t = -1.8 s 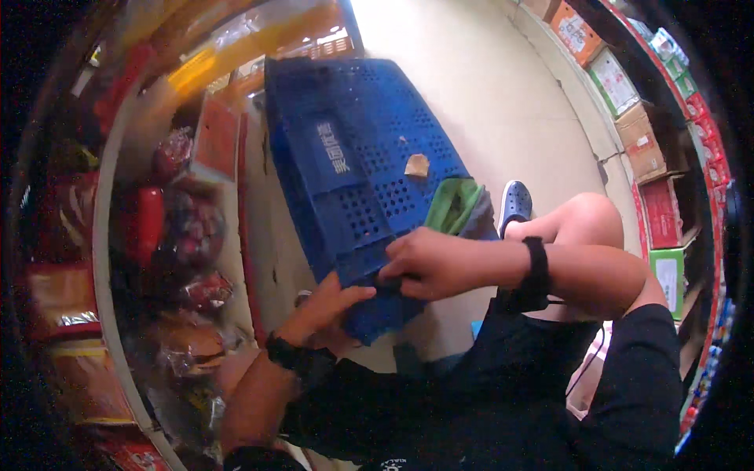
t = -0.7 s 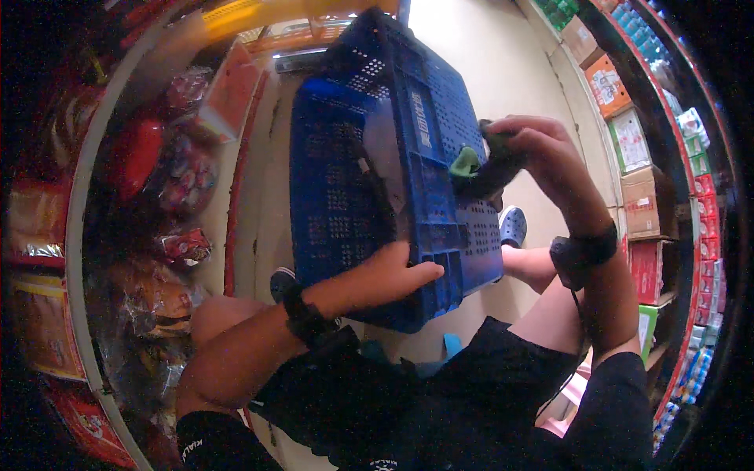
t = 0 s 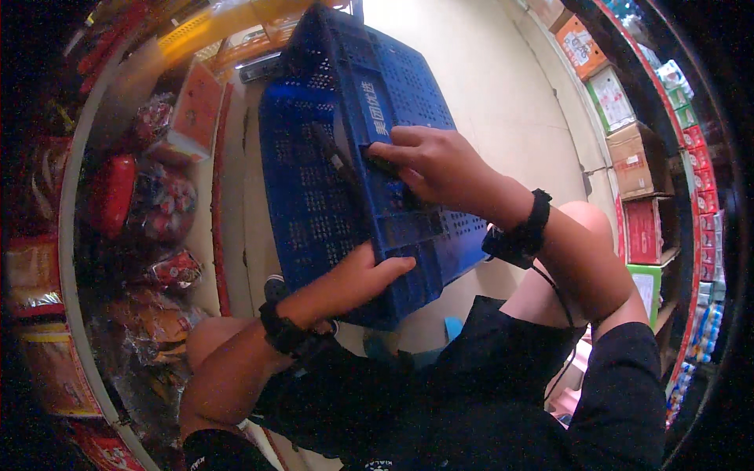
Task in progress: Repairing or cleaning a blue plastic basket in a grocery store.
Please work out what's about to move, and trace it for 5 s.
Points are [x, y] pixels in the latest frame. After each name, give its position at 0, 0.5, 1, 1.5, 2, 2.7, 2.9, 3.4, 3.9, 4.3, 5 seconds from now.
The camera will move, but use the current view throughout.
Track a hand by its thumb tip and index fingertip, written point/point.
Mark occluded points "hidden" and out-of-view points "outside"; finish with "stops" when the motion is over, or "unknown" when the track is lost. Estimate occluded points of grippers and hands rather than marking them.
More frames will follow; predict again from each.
green and gray cloth: [395, 168] [435, 149] [394, 154] [430, 145] [425, 190] [440, 164] [441, 165] [423, 191] [426, 207] [406, 215] [462, 158]
left hand: [413, 262]/[409, 252] [410, 276]/[410, 250] [416, 271]/[419, 254] [414, 272]/[419, 260] [407, 273]/[413, 259] [411, 277]/[413, 262] [411, 272]/[415, 253] [408, 276]/[412, 261] [412, 275]/[417, 259] [413, 276]/[404, 231] [409, 275]/[385, 197]
right hand: [410, 164]/[378, 150] [412, 206]/[384, 205] [405, 160]/[380, 147] [412, 210]/[389, 203] [435, 206]/[429, 207] [412, 236]/[399, 229] [418, 235]/[398, 224] [420, 209]/[403, 199] [432, 197]/[412, 182] [423, 205]/[404, 194] [506, 140]/[475, 129]

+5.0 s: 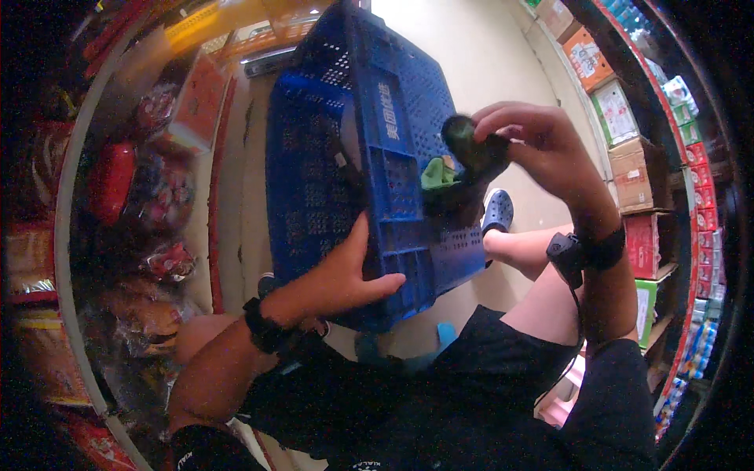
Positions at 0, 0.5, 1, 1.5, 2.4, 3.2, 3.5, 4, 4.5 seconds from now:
green and gray cloth: [464, 165] [527, 106] [447, 153] [420, 191] [417, 200] [418, 214] [424, 218] [471, 133] [480, 187]
left hand: [405, 280]/[385, 201] [398, 280]/[381, 205] [402, 279]/[388, 210] [402, 280]/[394, 213] [410, 282]/[403, 218] [416, 283]/[410, 226] [412, 283]/[401, 222] [405, 282]/[396, 224] [402, 268]/[397, 239]
right hand: [509, 148]/[479, 136] [579, 92]/[552, 47] [496, 179]/[462, 128] [414, 241]/[400, 227] [427, 250]/[407, 234] [422, 244]/[413, 247] [445, 192]/[428, 203] [515, 89]/[505, 94] [505, 209]/[479, 188]

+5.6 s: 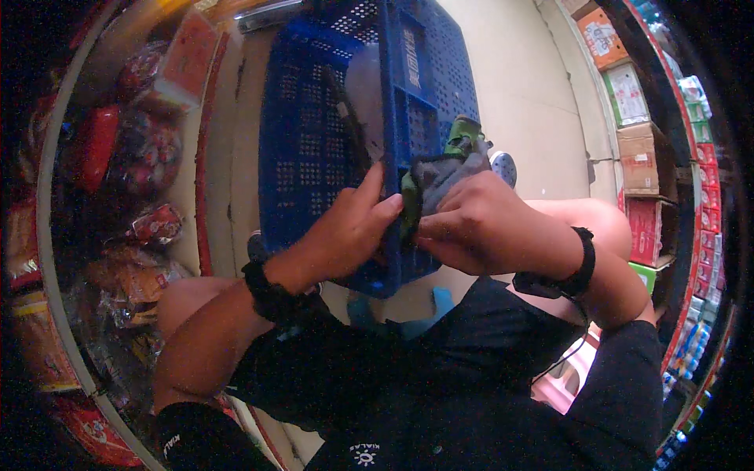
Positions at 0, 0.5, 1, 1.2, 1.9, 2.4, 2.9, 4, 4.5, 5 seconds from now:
green and gray cloth: [444, 174] [439, 186] [437, 198] [438, 195] [442, 194] [436, 194] [462, 143] [451, 198] [445, 183] [447, 196]
left hand: [396, 194]/[391, 162] [388, 194]/[384, 159] [386, 196]/[382, 156] [386, 196]/[387, 160] [387, 199]/[391, 174] [373, 201]/[379, 166] [368, 202]/[377, 162] [386, 194]/[392, 177] [384, 198]/[377, 182] [378, 193]/[381, 171]
right hand: [436, 244]/[434, 238] [428, 273]/[409, 261] [422, 290]/[407, 276] [414, 289]/[407, 274] [418, 294]/[418, 283] [473, 217]/[465, 200] [485, 176]/[480, 164] [429, 286]/[422, 270] [427, 245]/[415, 223] [429, 286]/[404, 272]

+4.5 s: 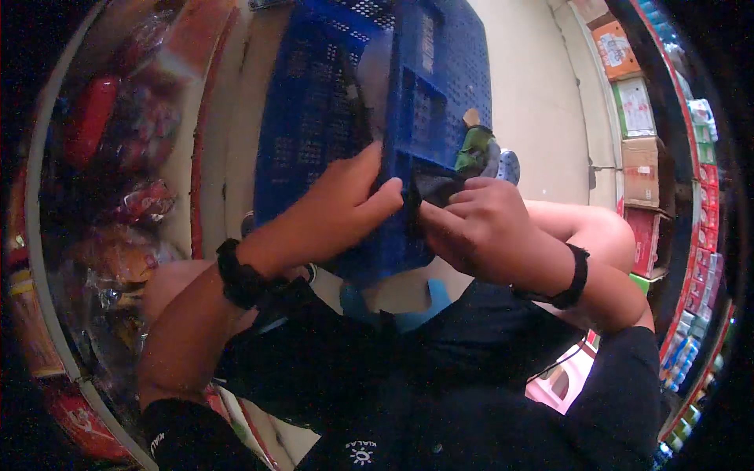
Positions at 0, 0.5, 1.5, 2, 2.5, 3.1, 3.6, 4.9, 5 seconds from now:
blue plastic basket: [379, 124] [379, 122] [379, 121] [378, 127] [382, 133] [391, 130] [393, 131] [368, 126] [367, 125]
green and gray cloth: [459, 173] [460, 187] [462, 160] [458, 168] [472, 173] [470, 195] [456, 193] [428, 170] [427, 169]
left hand: [396, 183]/[389, 166] [391, 177]/[393, 155] [378, 185]/[384, 146] [380, 184]/[383, 153] [399, 185]/[386, 160] [392, 187]/[383, 160] [392, 189]/[394, 154] [348, 157]/[342, 134] [351, 157]/[344, 135]
right hand: [436, 236]/[425, 212] [434, 279]/[410, 263] [494, 177]/[481, 165] [442, 218]/[436, 205] [449, 238]/[454, 231] [435, 270]/[436, 266] [440, 240]/[430, 224] [438, 185]/[433, 173] [438, 185]/[433, 174]

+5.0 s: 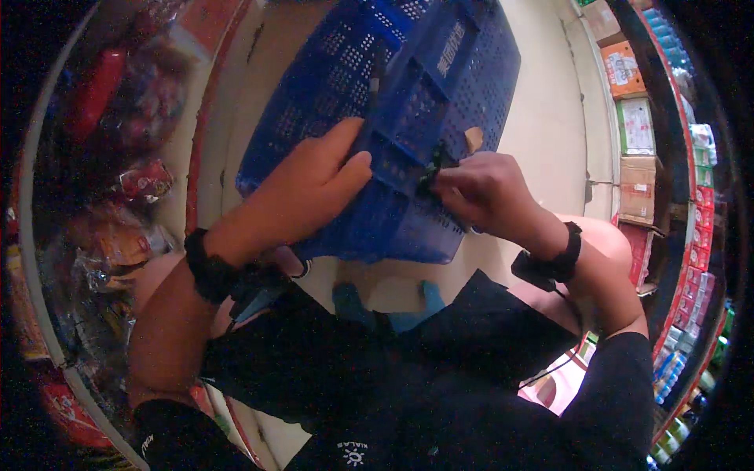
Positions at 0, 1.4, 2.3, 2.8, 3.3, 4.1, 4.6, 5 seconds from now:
blue plastic basket: [386, 126] [379, 133] [382, 129] [381, 131] [388, 127] [370, 132] [378, 129] [385, 125]
green and gray cloth: [438, 174] [438, 172] [471, 160] [428, 160] [431, 170] [421, 161] [432, 167] [428, 175]
right hand: [448, 191]/[444, 180] [438, 196]/[429, 183] [491, 149]/[474, 138] [433, 198]/[425, 181] [436, 205]/[425, 200] [432, 191]/[418, 175] [429, 202]/[425, 184] [428, 198]/[418, 197]

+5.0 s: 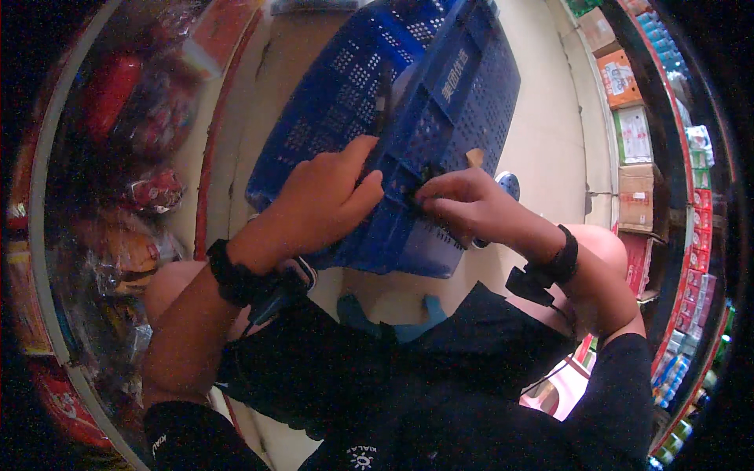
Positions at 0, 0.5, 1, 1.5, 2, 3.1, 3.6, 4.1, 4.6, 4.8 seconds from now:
blue plastic basket: [391, 139] [389, 137] [397, 127] [401, 123] [402, 116] [404, 114] [404, 114] [404, 112] [420, 116] [416, 112]
green and gray cloth: [431, 186] [430, 179] [430, 193] [481, 153] [441, 124] [429, 162] [434, 137] [428, 150] [454, 207] [473, 180]
left hand: [379, 176]/[369, 146] [367, 174]/[357, 143] [359, 174]/[351, 140] [332, 140]/[321, 128] [370, 142]/[356, 128] [383, 147]/[370, 134] [382, 150]/[368, 138] [376, 145]/[366, 134] [373, 159]/[361, 136] [362, 149]/[350, 133]
right hand: [431, 207]/[422, 208] [436, 212]/[423, 192] [434, 196]/[423, 191] [511, 94]/[494, 86] [443, 141]/[438, 124] [432, 175]/[415, 169] [452, 155]/[446, 132] [438, 178]/[420, 163] [434, 188]/[414, 186] [463, 127]/[444, 127]

